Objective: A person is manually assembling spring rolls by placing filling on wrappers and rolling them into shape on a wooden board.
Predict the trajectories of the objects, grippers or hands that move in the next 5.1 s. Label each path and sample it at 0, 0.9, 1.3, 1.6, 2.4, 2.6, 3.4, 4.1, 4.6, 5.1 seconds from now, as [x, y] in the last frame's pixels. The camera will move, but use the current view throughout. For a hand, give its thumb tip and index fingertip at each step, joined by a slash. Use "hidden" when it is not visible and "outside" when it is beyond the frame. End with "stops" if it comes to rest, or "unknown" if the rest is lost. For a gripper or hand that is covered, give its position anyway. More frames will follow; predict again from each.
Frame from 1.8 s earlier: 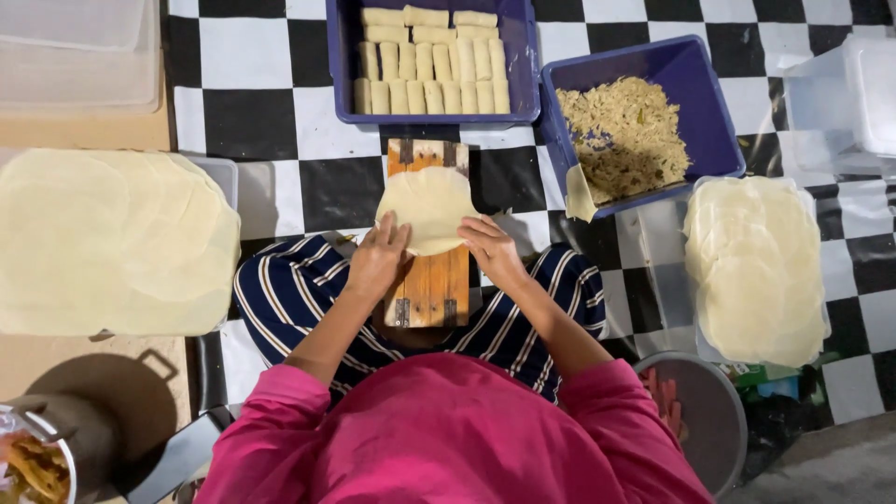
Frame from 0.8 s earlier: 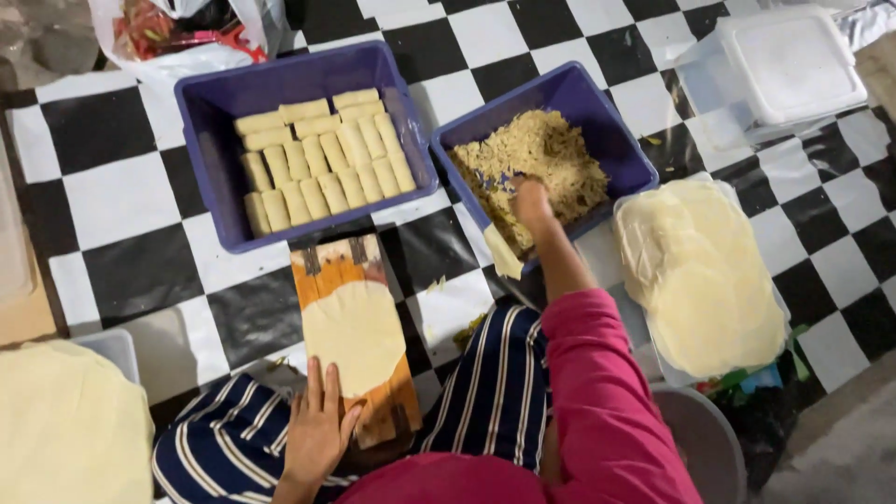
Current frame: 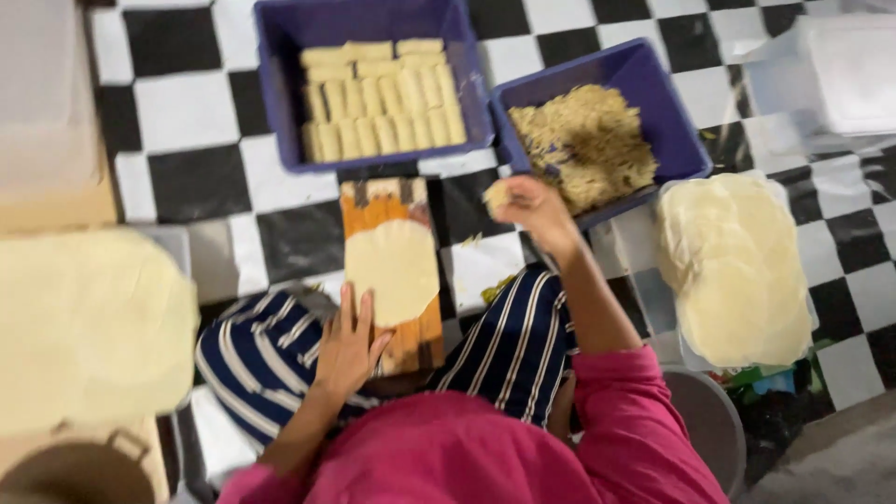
portion of shredded filling: [497, 197] [402, 288] [400, 288] [404, 290] [409, 293] [411, 285] [409, 289] [402, 288] [409, 295] [403, 291]
left hand: [390, 334]/[366, 294] [384, 300]/[383, 293] [390, 300]/[385, 296] [389, 303]/[385, 298] [381, 300]/[383, 294] [404, 303]/[395, 302] [398, 306]/[397, 305] [399, 296]/[397, 287] [395, 291]/[396, 290] [373, 295]/[379, 285]
right hand: [494, 215]/[499, 185] [423, 287]/[411, 282] [401, 303]/[385, 274] [409, 287]/[406, 286] [633, 226]/[671, 190] [516, 272]/[505, 261] [423, 307]/[413, 294] [401, 288]/[401, 284] [538, 245]/[530, 264] [442, 311]/[444, 307]

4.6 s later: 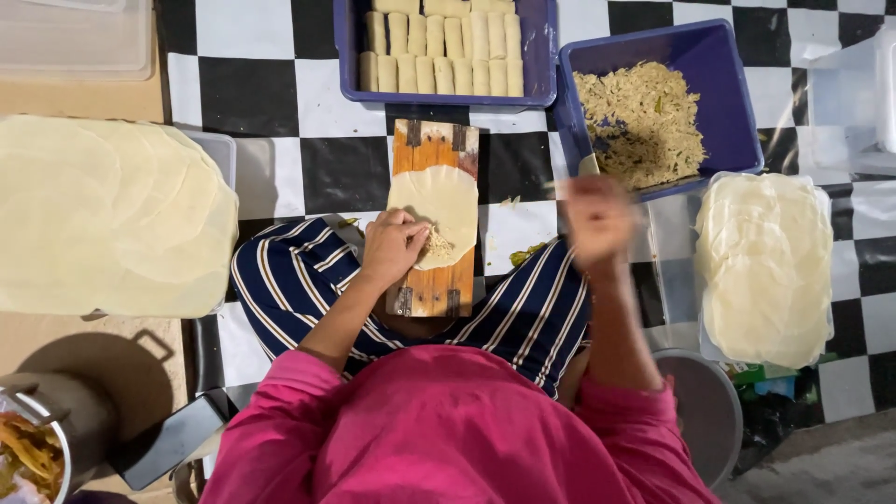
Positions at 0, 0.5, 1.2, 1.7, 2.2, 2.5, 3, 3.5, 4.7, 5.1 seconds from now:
left hand: [426, 234]/[427, 233] [402, 236]/[410, 226] [416, 255]/[414, 230] [419, 258]/[420, 220] [425, 248]/[423, 232] [425, 240]/[425, 234] [405, 314]/[413, 256] [427, 257]/[418, 257] [434, 260]/[445, 231] [444, 268]/[446, 235]
right hand: [589, 198]/[576, 216] [472, 259]/[474, 255] [428, 261]/[422, 225] [436, 255]/[433, 232] [433, 241]/[430, 232] [438, 227]/[436, 226] [675, 166]/[700, 163] [445, 260]/[444, 252] [445, 239]/[450, 226] [454, 236]/[449, 235]

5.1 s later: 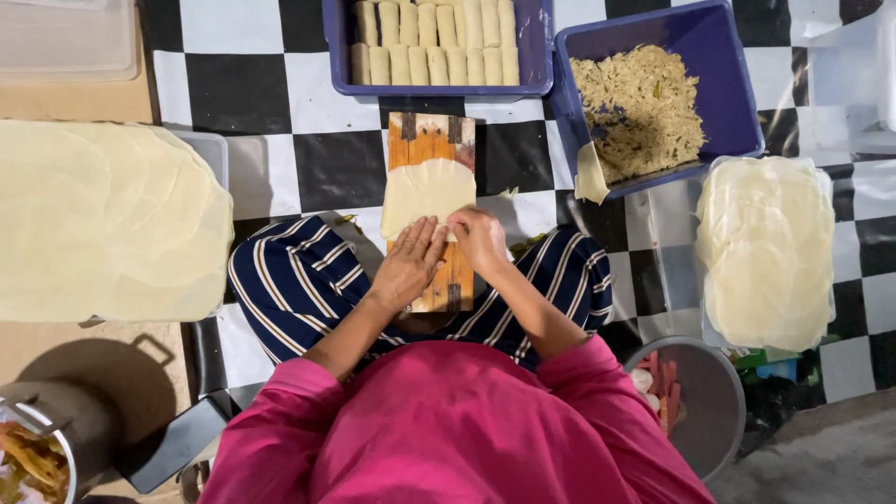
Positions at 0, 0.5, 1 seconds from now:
hinged wooden board flap: [468, 213] [462, 205] [450, 199]
right hand: [452, 227]/[448, 226] [450, 277]/[467, 252] [434, 285]/[461, 248]

